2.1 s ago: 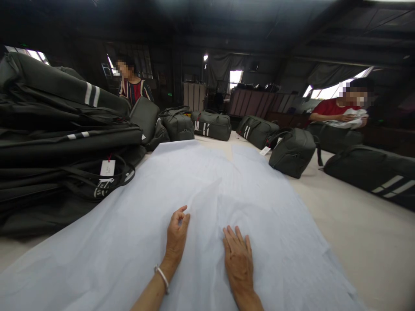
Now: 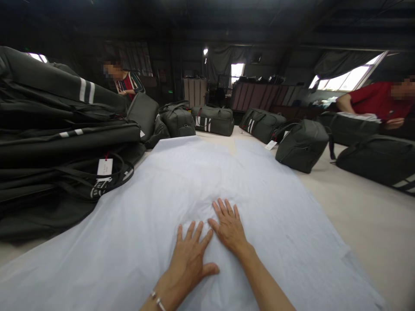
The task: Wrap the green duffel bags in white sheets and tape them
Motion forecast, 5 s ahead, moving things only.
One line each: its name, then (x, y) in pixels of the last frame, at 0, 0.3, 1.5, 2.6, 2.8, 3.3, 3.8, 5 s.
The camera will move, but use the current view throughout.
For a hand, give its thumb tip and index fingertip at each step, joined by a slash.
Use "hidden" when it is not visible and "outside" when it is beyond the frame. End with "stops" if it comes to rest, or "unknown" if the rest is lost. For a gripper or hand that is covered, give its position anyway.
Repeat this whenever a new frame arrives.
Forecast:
large white wrapping sheet: (178, 218) (177, 215) (177, 215) (184, 208) (184, 210) (180, 213) (186, 221) (181, 214)
left hand: (215, 263)/(213, 230) (213, 246)/(216, 226) (220, 242)/(215, 216) (217, 235)/(217, 215) (217, 235)/(217, 215) (218, 236)/(218, 216) (219, 242)/(218, 218) (223, 243)/(219, 217)
right hand: (209, 219)/(213, 202) (211, 217)/(214, 202) (212, 214)/(215, 202) outside outside unknown

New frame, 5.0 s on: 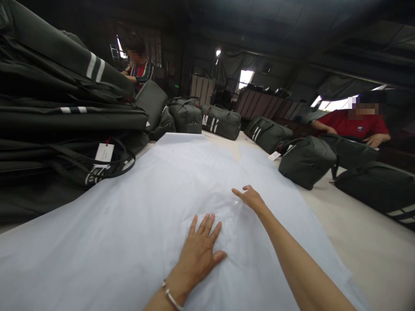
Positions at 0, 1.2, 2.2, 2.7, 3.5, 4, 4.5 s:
large white wrapping sheet: (182, 216) outside outside outside outside outside outside
strip of clear tape: (236, 199) hidden hidden hidden (247, 216) stops

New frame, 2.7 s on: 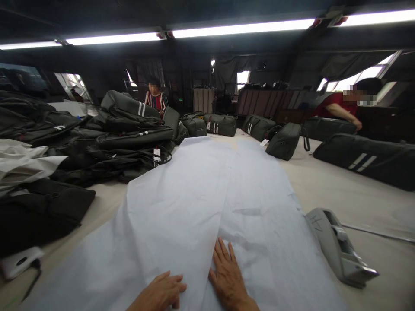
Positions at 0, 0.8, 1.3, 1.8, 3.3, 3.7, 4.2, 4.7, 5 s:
large white wrapping sheet: (185, 216) (183, 211) (183, 208) (189, 205) (189, 220) (187, 218) (187, 218) (182, 212) (182, 212)
left hand: outside/(178, 309) (214, 289)/(217, 252) (216, 299)/(218, 257) (214, 274)/(219, 258) (218, 281)/(221, 257) (223, 282)/(222, 257) (223, 285)/(222, 257) (200, 245)/(204, 233) (206, 290)/(207, 258)
right hand: (209, 267)/(208, 244) (211, 233)/(213, 220) (212, 206)/(216, 197) (371, 258)/(374, 265) (223, 218)/(222, 216) (225, 222)/(227, 219) (226, 205)/(231, 199) (217, 194)/(222, 185) (225, 183)/(231, 175)

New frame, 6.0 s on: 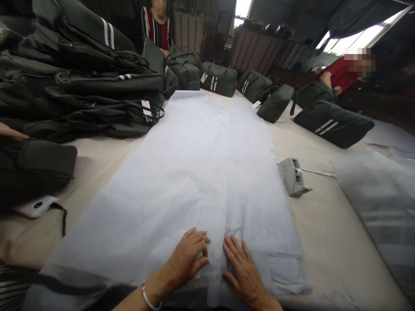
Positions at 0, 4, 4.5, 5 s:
large white wrapping sheet: (182, 186) hidden (189, 180) (193, 185)
right hand: (230, 269)/(223, 245) (313, 178)/(311, 182) unknown

